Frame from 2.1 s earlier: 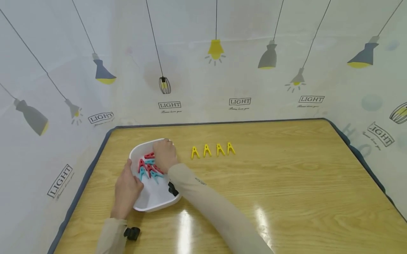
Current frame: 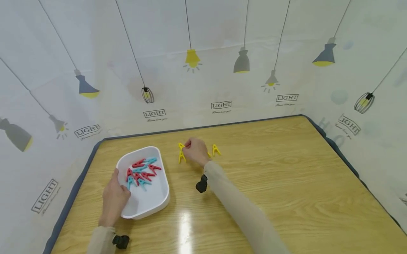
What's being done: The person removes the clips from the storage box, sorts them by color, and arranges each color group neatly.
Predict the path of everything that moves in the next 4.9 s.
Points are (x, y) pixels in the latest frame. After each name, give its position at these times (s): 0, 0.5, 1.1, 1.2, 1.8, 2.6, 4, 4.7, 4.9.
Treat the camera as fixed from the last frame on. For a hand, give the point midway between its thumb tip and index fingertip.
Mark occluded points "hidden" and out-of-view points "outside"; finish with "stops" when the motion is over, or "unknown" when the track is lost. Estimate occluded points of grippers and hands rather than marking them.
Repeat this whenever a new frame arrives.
yellow clip: (182, 147) (200, 146) (211, 145) (213, 145) (222, 145) (226, 146) hidden (225, 146) (225, 146)
right hand: (186, 147) (203, 147) (214, 145) (215, 145) (224, 144) (227, 146) (222, 134) (195, 131) (190, 133)

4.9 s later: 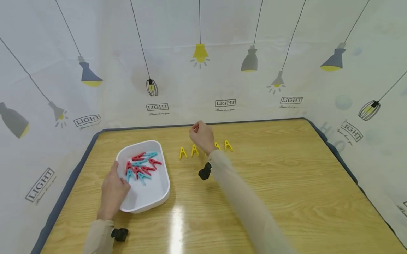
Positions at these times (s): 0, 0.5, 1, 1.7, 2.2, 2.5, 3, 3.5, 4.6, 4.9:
red clip: (155, 163) (155, 163) (155, 163) hidden hidden hidden hidden hidden (143, 152) (149, 149)
right hand: (193, 129) (175, 135) (156, 140) (146, 149) (148, 159) (150, 159) (149, 160) (149, 160) (149, 154) (154, 150)

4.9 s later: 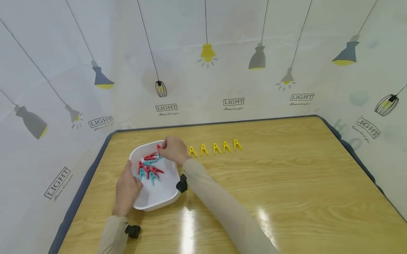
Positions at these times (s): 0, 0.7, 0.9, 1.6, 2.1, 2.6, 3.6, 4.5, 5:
red clip: (159, 149) (180, 150) (184, 152) (190, 160) (192, 162) stops
right hand: (164, 150) (184, 150) (187, 152) (192, 160) (195, 163) (196, 164) (186, 152) (155, 154) (155, 155)

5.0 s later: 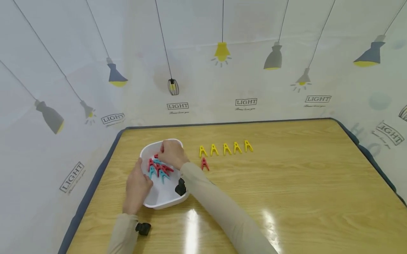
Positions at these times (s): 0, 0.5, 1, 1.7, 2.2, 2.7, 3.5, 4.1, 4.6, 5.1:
red clip: (167, 169) (167, 169) (164, 165) (160, 159) (161, 157) (168, 155) (179, 152) (200, 152) (211, 156) (214, 159)
right hand: (166, 154) (168, 164) (168, 165) (166, 160) (166, 156) unknown

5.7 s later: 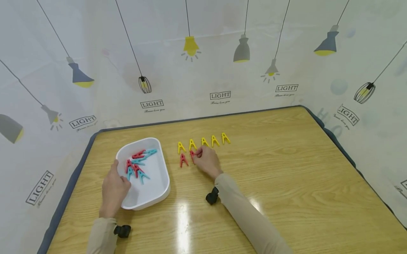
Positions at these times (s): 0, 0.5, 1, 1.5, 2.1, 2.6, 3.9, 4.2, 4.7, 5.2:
right hand: (196, 154) (196, 155) (197, 154) (193, 146) (174, 141) (153, 143) (138, 160) (143, 164) stops

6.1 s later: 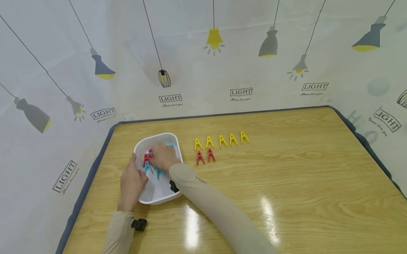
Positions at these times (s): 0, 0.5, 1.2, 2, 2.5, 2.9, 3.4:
red clip: (149, 157) (148, 151) (148, 150) (159, 148) (170, 147) (181, 146) (197, 146)
right hand: (158, 157) (155, 151) (155, 148) (166, 146) (175, 145) (186, 145) (201, 145)

